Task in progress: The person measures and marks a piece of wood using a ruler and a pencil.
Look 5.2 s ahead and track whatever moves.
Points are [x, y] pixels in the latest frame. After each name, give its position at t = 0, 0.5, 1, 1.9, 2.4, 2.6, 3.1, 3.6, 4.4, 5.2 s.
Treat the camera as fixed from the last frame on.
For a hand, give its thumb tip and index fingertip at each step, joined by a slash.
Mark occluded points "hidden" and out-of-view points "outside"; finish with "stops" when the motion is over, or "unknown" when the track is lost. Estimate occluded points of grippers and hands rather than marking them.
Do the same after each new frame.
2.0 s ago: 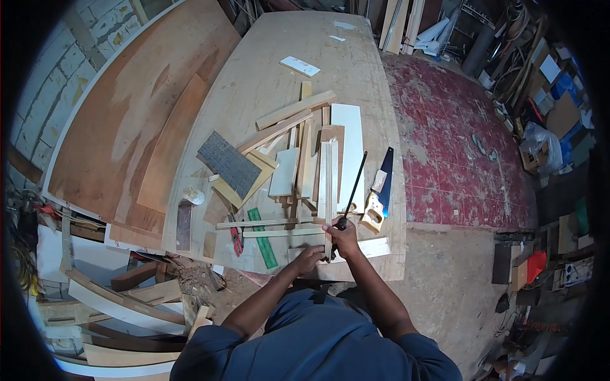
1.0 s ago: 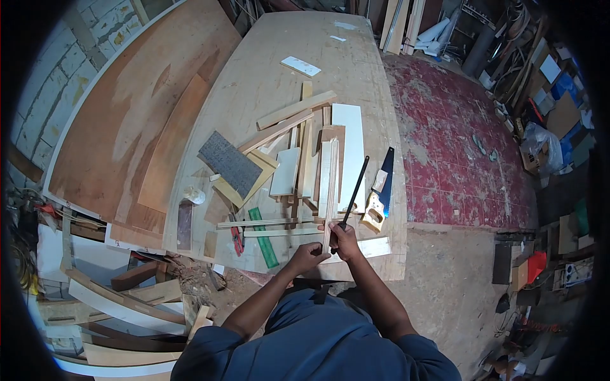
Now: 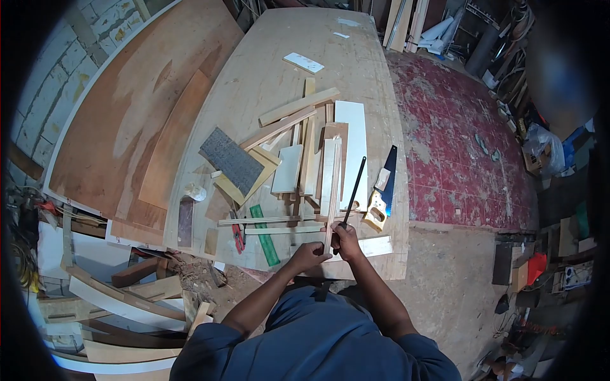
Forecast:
wide white board: [353, 154] [353, 154] [353, 154] [353, 154] [353, 152] [351, 153] [349, 145] [339, 132] [310, 179] [290, 200]
long black file: [355, 192] [343, 232] [404, 265] [359, 210] [371, 158] [370, 153] [362, 136] [350, 151] [416, 211] [374, 177]
narrow pale plank: [362, 248] [362, 248] [363, 252] [291, 188] [276, 176] [274, 174] [286, 164] stops
thin wooden strip: [334, 195] [318, 236] [357, 249] [323, 193] [317, 228] stops
left hand: [329, 255]/[321, 254] [311, 239]/[314, 240] [332, 265]/[334, 251] [278, 219]/[256, 210] [274, 214]/[257, 206] [273, 219]/[258, 210] [330, 231]/[329, 212] [329, 179]/[333, 175] [311, 205]/[311, 196] [268, 213]/[268, 205]
right hand: [334, 225]/[329, 229] [333, 253]/[336, 261] [375, 270]/[376, 274] [338, 216]/[337, 216] [360, 193]/[366, 192] [356, 190]/[367, 191] [355, 181]/[363, 179] [350, 195]/[355, 192] [378, 236]/[382, 235] [367, 225]/[372, 214]

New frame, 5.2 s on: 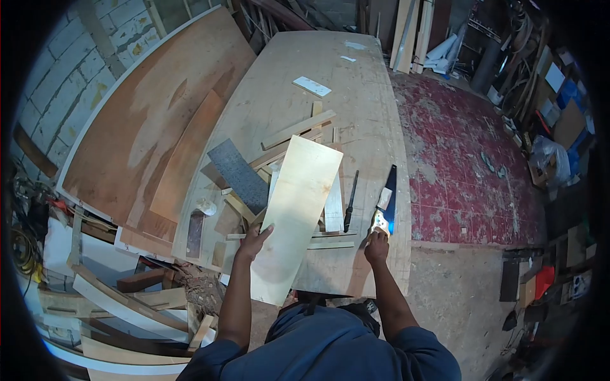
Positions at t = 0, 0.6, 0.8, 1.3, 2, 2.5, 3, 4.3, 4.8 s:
wide white board: [295, 217] [316, 224] [317, 218] [303, 206] [283, 203] [330, 255] [375, 289] [368, 275] [368, 276]
handsaw with yellow handle: [385, 208] [388, 223] [390, 184] [389, 219] stops
left hand: [273, 227]/[273, 220] [305, 242]/[308, 229] [300, 239]/[309, 228] [287, 228]/[296, 217] [280, 225]/[290, 215] [326, 272]/[339, 258] [366, 304]/[388, 284] [365, 297]/[380, 263] [364, 297]/[379, 264]
right hand: [369, 243]/[374, 232] [377, 253]/[381, 248] [377, 253]/[382, 248] [372, 255]/[380, 249] [394, 200]/[373, 202] [409, 248]/[403, 251] [431, 281]/[428, 283] [419, 270]/[420, 266] [419, 276]/[421, 270]

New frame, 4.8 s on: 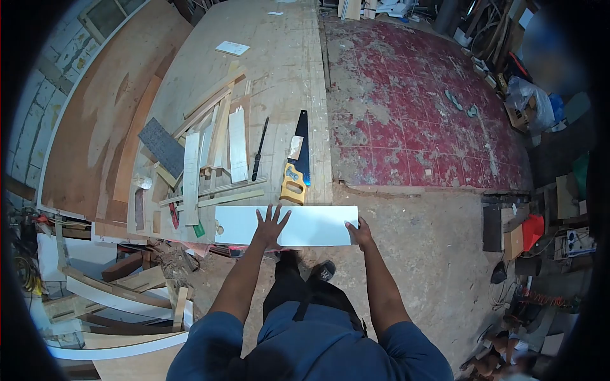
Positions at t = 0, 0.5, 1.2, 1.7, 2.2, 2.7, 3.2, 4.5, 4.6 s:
green ruler: [198, 229] [198, 229] [198, 229] [198, 229] [194, 223] [178, 230] [197, 254] [326, 221] [326, 221]
dark pencil: hidden hidden hidden hidden hidden [176, 218] [183, 247] [308, 229] [319, 246]
left hand: [279, 249]/[289, 211] [299, 294]/[300, 291] [279, 279]/[281, 277] [182, 227]/[183, 228] [179, 212]/[180, 216] [179, 224]/[184, 228] [191, 252]/[195, 252] [306, 242]/[306, 240] [315, 248]/[316, 246]
right hand: [345, 223]/[351, 216] [371, 231]/[362, 236] [266, 264]/[271, 262] [193, 234]/[201, 228] [188, 230]/[199, 230] [184, 240]/[184, 243] [217, 271]/[218, 274] [333, 251]/[335, 254] [329, 245]/[328, 248]

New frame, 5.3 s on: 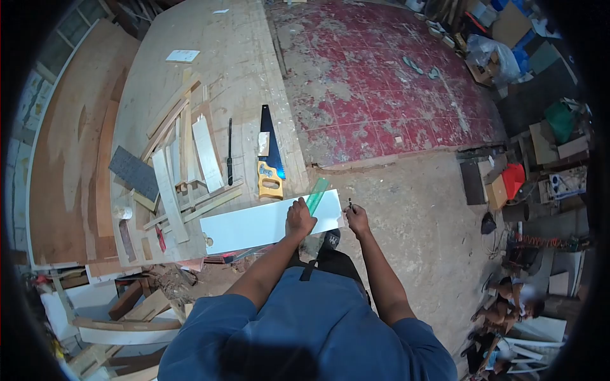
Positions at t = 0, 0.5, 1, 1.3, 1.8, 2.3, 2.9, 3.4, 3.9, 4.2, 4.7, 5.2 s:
green ruler: [314, 200] [317, 196] [335, 171] [343, 160] [343, 158] [328, 166] [331, 173] [331, 165] [332, 165] [332, 163] [330, 168] [325, 179]
dark pencil: [351, 205] [346, 168] [389, 150] [404, 145] [406, 144] [406, 161] [410, 163] [408, 157] [408, 153] [411, 157] [413, 166] [408, 166]
left hand: [311, 215]/[302, 203] [310, 201]/[310, 192] [294, 184]/[294, 174] [281, 173]/[278, 165] [288, 183]/[282, 169] [271, 186]/[267, 197] [270, 192]/[270, 203] [274, 188]/[254, 167] [291, 198]/[269, 166] [285, 191]/[262, 161] [279, 189]/[266, 174] [272, 192]/[267, 203]
right hand: [347, 207]/[344, 211] [333, 176]/[332, 174] [372, 151]/[373, 153] [387, 144]/[388, 148] [389, 142]/[391, 147] [384, 154]/[383, 148] [382, 161]/[395, 140] [379, 156]/[382, 149] [380, 154]/[383, 133] [382, 157]/[386, 132] [387, 164]/[386, 147] [384, 165]/[382, 155]

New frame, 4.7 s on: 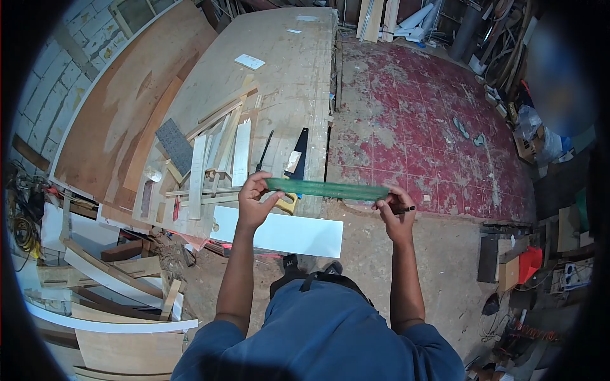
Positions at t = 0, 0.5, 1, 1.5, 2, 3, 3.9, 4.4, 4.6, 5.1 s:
green ruler: [326, 190] [318, 197] [323, 186] [328, 192] [309, 172] [273, 171] [313, 224] stops
dark pencil: [404, 210] [402, 210] [402, 206] [383, 196] [313, 232] [338, 210] [358, 225] [354, 225] stops
left hand: [279, 194]/[272, 177] [271, 193]/[263, 198] [278, 191]/[263, 170] [310, 209]/[295, 179] [307, 158]/[303, 160] [249, 159]/[250, 158] [285, 227]/[281, 216] [291, 227]/[286, 213] [291, 227]/[286, 212] [284, 227]/[284, 213]
right hand: [380, 201]/[383, 185] [379, 203]/[380, 192] [380, 197]/[379, 197] [365, 190]/[363, 189] [308, 203]/[306, 213] [318, 200]/[324, 204] [347, 227]/[350, 231] [343, 226]/[344, 227] [343, 226]/[344, 226] [342, 225]/[343, 221]

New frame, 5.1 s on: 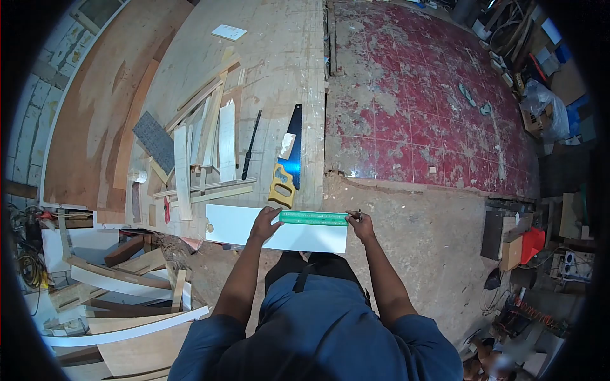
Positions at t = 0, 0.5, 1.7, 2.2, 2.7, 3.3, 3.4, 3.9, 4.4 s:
dark pencil: [356, 214] [355, 216] [355, 216] [355, 216] [355, 216] [356, 216] [356, 215] [348, 202] [328, 198]
left hand: [282, 224]/[281, 209] [282, 223]/[282, 210] [282, 221]/[284, 210] [285, 223]/[286, 210] [286, 225]/[288, 211] [294, 229]/[297, 213] stops
right hand: [346, 218]/[347, 211] [346, 217]/[346, 211] [346, 217]/[346, 211] [346, 217]/[347, 211] [346, 218]/[348, 211] [347, 218]/[348, 211] [348, 216]/[350, 210] [344, 196]/[341, 203] [324, 204]/[325, 204]

